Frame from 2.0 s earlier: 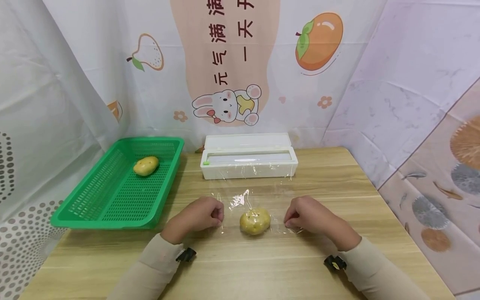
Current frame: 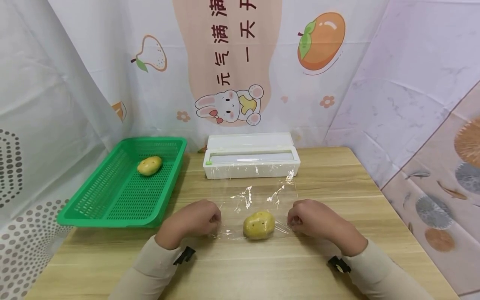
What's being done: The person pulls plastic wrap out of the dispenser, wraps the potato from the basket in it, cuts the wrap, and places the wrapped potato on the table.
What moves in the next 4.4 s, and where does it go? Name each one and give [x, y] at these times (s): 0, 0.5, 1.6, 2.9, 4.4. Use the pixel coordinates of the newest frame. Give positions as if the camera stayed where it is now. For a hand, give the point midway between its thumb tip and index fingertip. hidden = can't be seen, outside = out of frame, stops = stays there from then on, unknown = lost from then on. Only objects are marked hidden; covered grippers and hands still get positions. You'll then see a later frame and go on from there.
yellow potato: [259, 225] [258, 225] [254, 220] [254, 207] [256, 198]
clear plastic wrap sheet: [254, 203] [257, 201] [254, 197] [252, 190] [254, 186]
left hand: [211, 228] [240, 230] [246, 228] [244, 210] [246, 194]
right hand: [291, 230] [275, 234] [260, 224] [259, 209] [263, 198]

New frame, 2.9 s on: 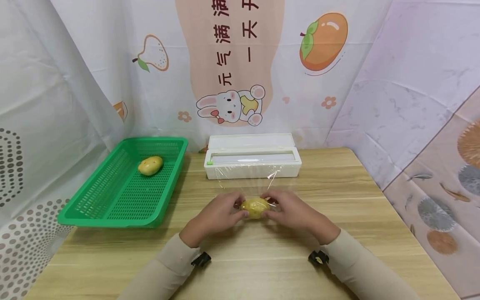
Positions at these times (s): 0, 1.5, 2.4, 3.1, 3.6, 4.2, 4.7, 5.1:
yellow potato: [255, 208] [258, 199] [257, 195] [257, 193] [250, 193] [248, 187] stops
clear plastic wrap sheet: [253, 191] [257, 186] [256, 185] [256, 185] [249, 186] [233, 188] stops
left hand: [245, 211] [248, 195] [247, 194] [245, 193] [237, 187] [214, 166] [210, 163] [211, 163]
right hand: [260, 210] [264, 199] [265, 194] [267, 191] [265, 187] [248, 176] [228, 168] [218, 163]

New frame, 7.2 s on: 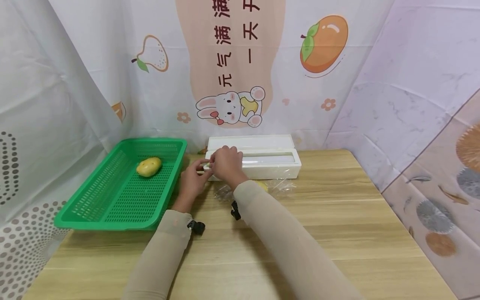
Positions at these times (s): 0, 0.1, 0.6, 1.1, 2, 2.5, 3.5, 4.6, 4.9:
small green slide cutter: [210, 165] [210, 165] [217, 165] [223, 164] [236, 164] [243, 163] [251, 164] [270, 163] [276, 163]
right hand: [207, 165] [208, 165] [214, 165] [221, 165] [234, 165] [242, 165] [251, 164] [272, 163] [278, 164]

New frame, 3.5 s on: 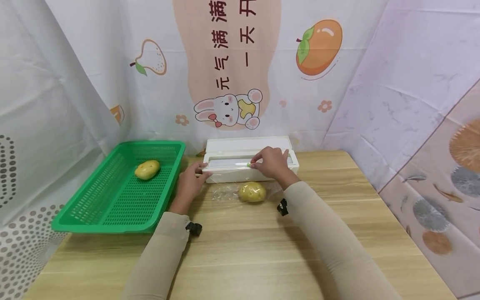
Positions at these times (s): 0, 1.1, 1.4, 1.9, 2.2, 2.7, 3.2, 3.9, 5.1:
small green slide cutter: [249, 165] [268, 164] [273, 164] [282, 163] [288, 163] [289, 163] [290, 163] [293, 162] [295, 162]
right hand: [249, 165] [270, 165] [276, 165] [283, 164] [289, 163] [291, 163] [295, 163] [292, 161] [290, 174]

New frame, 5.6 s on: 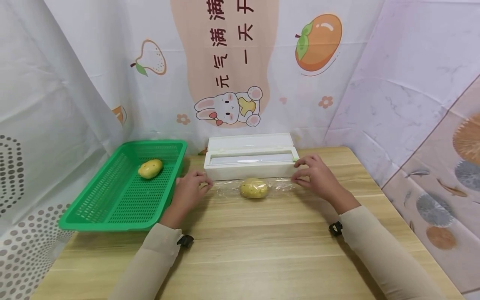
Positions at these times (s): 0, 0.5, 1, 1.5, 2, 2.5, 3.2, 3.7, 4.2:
yellow potato: [254, 188] [254, 188] [254, 188] [254, 188] [255, 190] [259, 202] [258, 212] stops
clear plastic wrap sheet: [253, 187] [253, 187] [253, 187] [251, 188] [253, 190] [262, 206] [262, 218] stops
left hand: [209, 187] [212, 191] [213, 187] [244, 201] [245, 200] [246, 208] [248, 214] [246, 216] [247, 230]
right hand: [293, 183] [291, 191] [287, 178] [259, 180] [259, 186] [265, 202] [264, 215] [265, 216] [274, 228]

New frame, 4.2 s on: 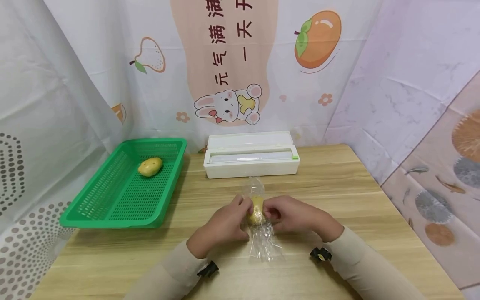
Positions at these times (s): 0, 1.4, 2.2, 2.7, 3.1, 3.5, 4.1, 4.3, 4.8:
clear plastic wrap sheet: [260, 219] [256, 205] [257, 203] [256, 203] [257, 204] [256, 206] stops
left hand: [246, 227] [250, 223] [251, 209] [249, 209] [249, 206] [250, 210] stops
right hand: [273, 225] [265, 220] [265, 209] stops

